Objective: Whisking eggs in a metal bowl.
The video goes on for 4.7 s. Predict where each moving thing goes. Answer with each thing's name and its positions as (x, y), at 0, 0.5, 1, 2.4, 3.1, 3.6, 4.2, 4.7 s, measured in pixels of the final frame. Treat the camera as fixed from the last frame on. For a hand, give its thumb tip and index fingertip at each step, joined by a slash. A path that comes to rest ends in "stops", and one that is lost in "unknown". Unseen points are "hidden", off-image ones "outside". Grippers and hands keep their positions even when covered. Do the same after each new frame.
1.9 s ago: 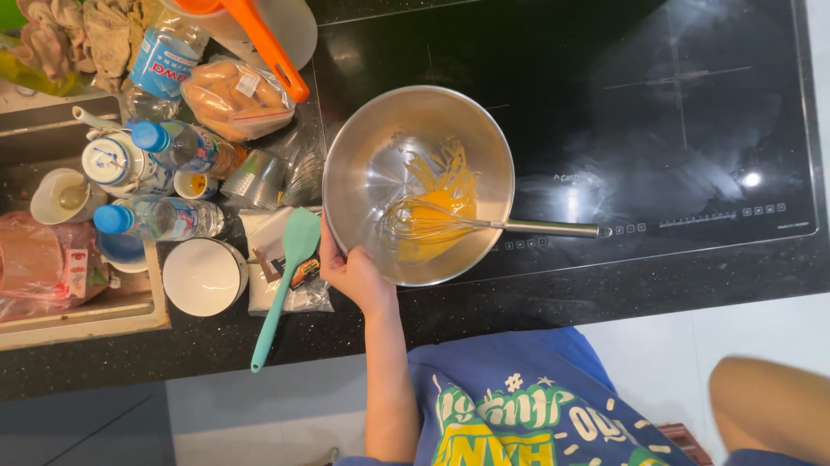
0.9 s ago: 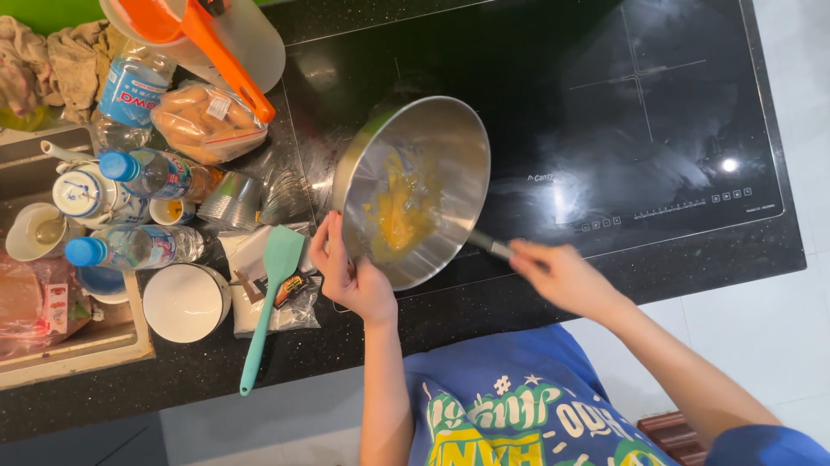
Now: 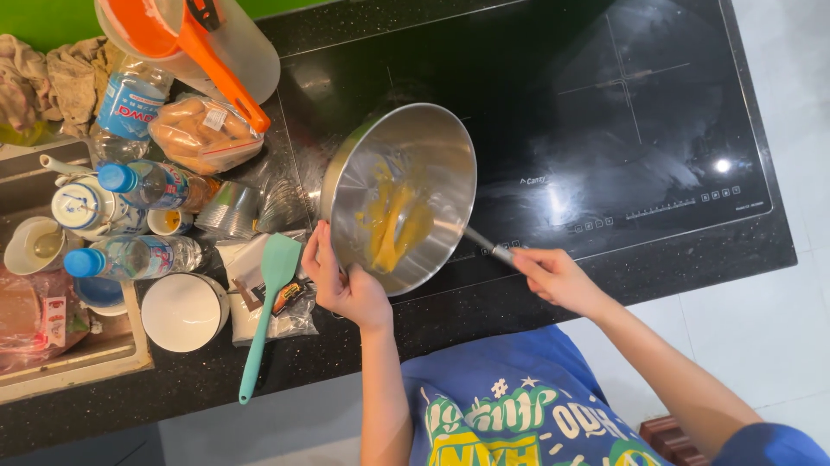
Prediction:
metal wire whisk: (464, 230) (466, 234) (464, 243) (469, 239) (460, 261) (453, 272) (450, 276) (470, 249)
right hand: (515, 272)/(503, 268) (523, 284)/(506, 288) (512, 282)/(497, 280) (507, 288)/(498, 269) (501, 286)/(491, 268) (510, 287)/(497, 283) (511, 276)/(498, 274) (524, 279)/(509, 263)

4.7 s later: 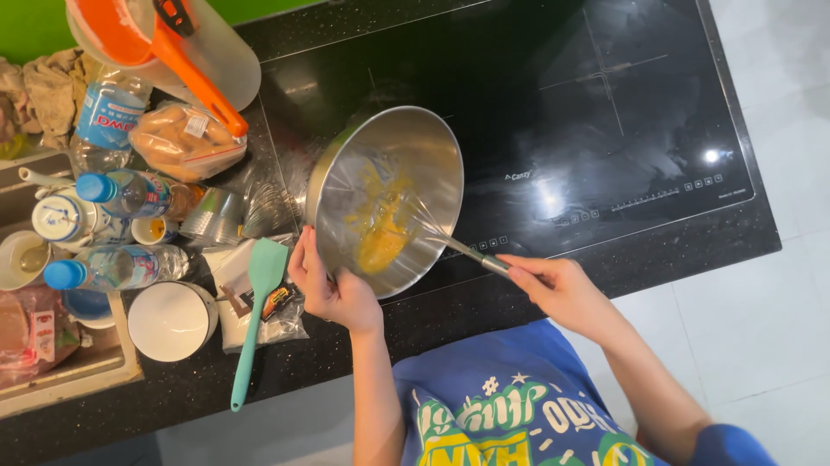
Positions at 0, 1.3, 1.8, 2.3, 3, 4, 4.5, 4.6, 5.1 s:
metal wire whisk: (456, 246) (466, 247) (460, 230) (473, 220) (459, 234) (470, 217) (465, 233) (470, 232) (472, 236)
right hand: (513, 274)/(498, 258) (520, 284)/(516, 255) (471, 236)/(483, 228) (484, 219)/(503, 223) (470, 233)/(487, 234) (481, 219)/(499, 223) (478, 231)/(495, 238) (484, 230)/(499, 238) (489, 234)/(504, 243)

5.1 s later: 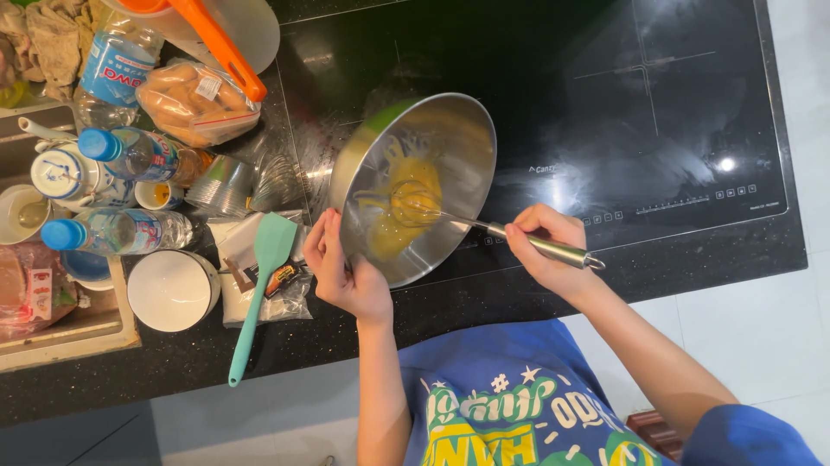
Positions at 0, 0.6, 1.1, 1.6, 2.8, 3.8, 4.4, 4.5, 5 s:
metal wire whisk: (490, 228) (493, 244) (475, 266) (478, 257) (483, 242) (493, 217) (496, 199) (500, 220) (501, 219)
right hand: (508, 227)/(524, 237) (512, 249)/(526, 257) (496, 291)/(510, 292) (510, 282)/(528, 285) (511, 255)/(524, 256) (523, 224)/(536, 228) (527, 206)/(540, 214) (532, 216)/(544, 227) (545, 215)/(554, 230)

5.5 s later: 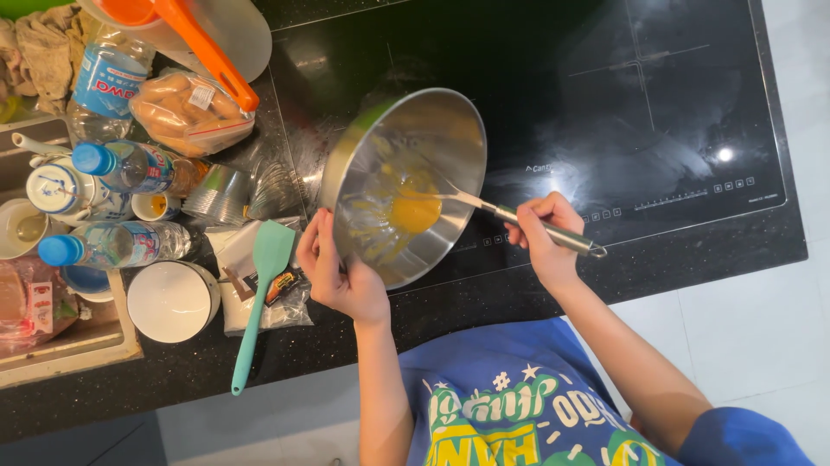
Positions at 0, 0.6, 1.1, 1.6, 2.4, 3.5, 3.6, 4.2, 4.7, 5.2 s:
metal wire whisk: (490, 208) (495, 222) (467, 231) (475, 231) (474, 255) (474, 236) (469, 251) (469, 257) stops
left hand: (345, 246)/(327, 214) (348, 254)/(331, 214) (344, 243)/(324, 211) (348, 252)/(329, 210) (354, 255)/(334, 211) stops
right hand: (525, 209)/(533, 220) (522, 221)/(537, 223) (535, 261)/(510, 236) (527, 267)/(513, 239) (533, 290)/(523, 261) (517, 281)/(509, 254) (515, 284)/(508, 257) (520, 285)/(510, 256) (518, 292)/(506, 260) (516, 291)/(505, 260)

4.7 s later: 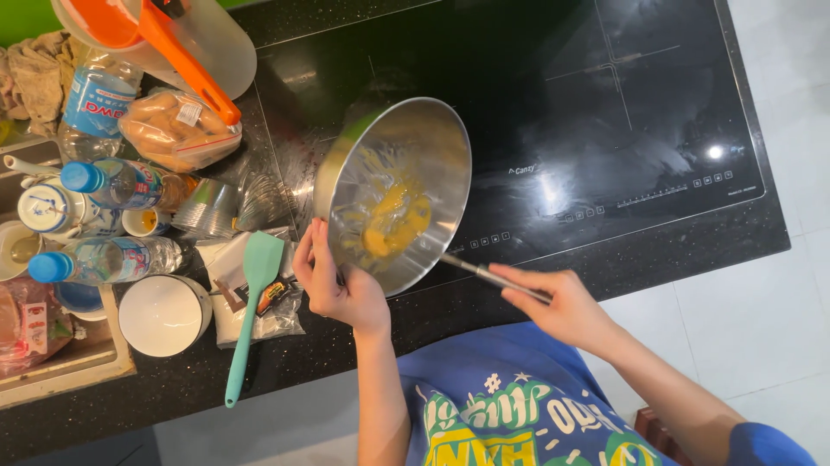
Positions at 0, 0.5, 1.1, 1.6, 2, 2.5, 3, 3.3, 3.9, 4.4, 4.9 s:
metal wire whisk: (454, 260) (454, 262) (470, 239) (460, 257) (463, 233) (452, 267) (463, 252) (463, 224) (469, 218) (459, 240) (455, 258)
right hand: (505, 294)/(493, 262) (504, 292)/(492, 262) (520, 301)/(509, 267) (512, 300)/(501, 268) (508, 292)/(497, 264) (509, 287)/(497, 260) (513, 280)/(498, 250) (504, 277)/(491, 246) (513, 273)/(499, 245) (506, 273)/(493, 247) (510, 286)/(494, 261)

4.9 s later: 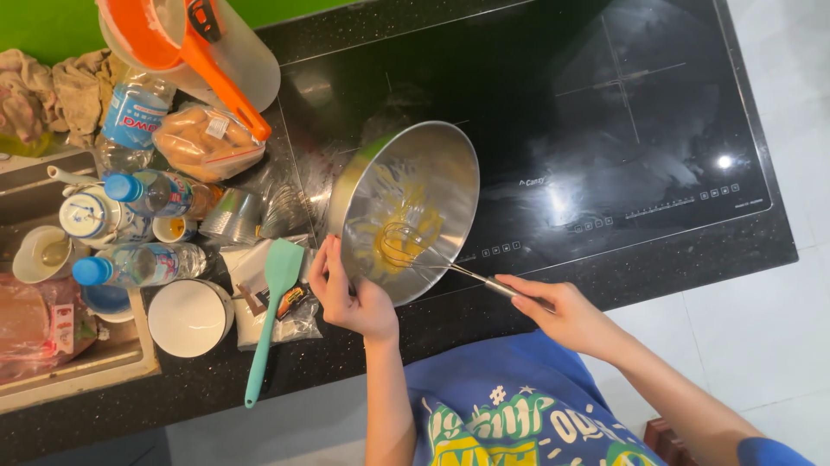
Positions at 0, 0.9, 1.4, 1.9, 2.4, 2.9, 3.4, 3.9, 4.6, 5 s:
metal wire whisk: (462, 271) (489, 255) (494, 255) (487, 240) (460, 270) (464, 260) (467, 253) (459, 274) (474, 233) (461, 281)
left hand: (349, 264)/(332, 238) (352, 277)/(338, 238) (350, 275)/(336, 240) (352, 275)/(338, 240) (351, 278)/(335, 241) (352, 280)/(336, 241) (352, 280)/(337, 241) (354, 282)/(340, 243) (356, 283)/(344, 244) (350, 275)/(341, 235)
right hand: (516, 299)/(500, 274) (549, 306)/(541, 268) (559, 304)/(552, 269) (544, 285)/(536, 249) (512, 296)/(502, 307) (508, 293)/(511, 287) (512, 288)/(511, 275) (517, 294)/(508, 275) (514, 281)/(505, 260) (511, 303)/(503, 280)

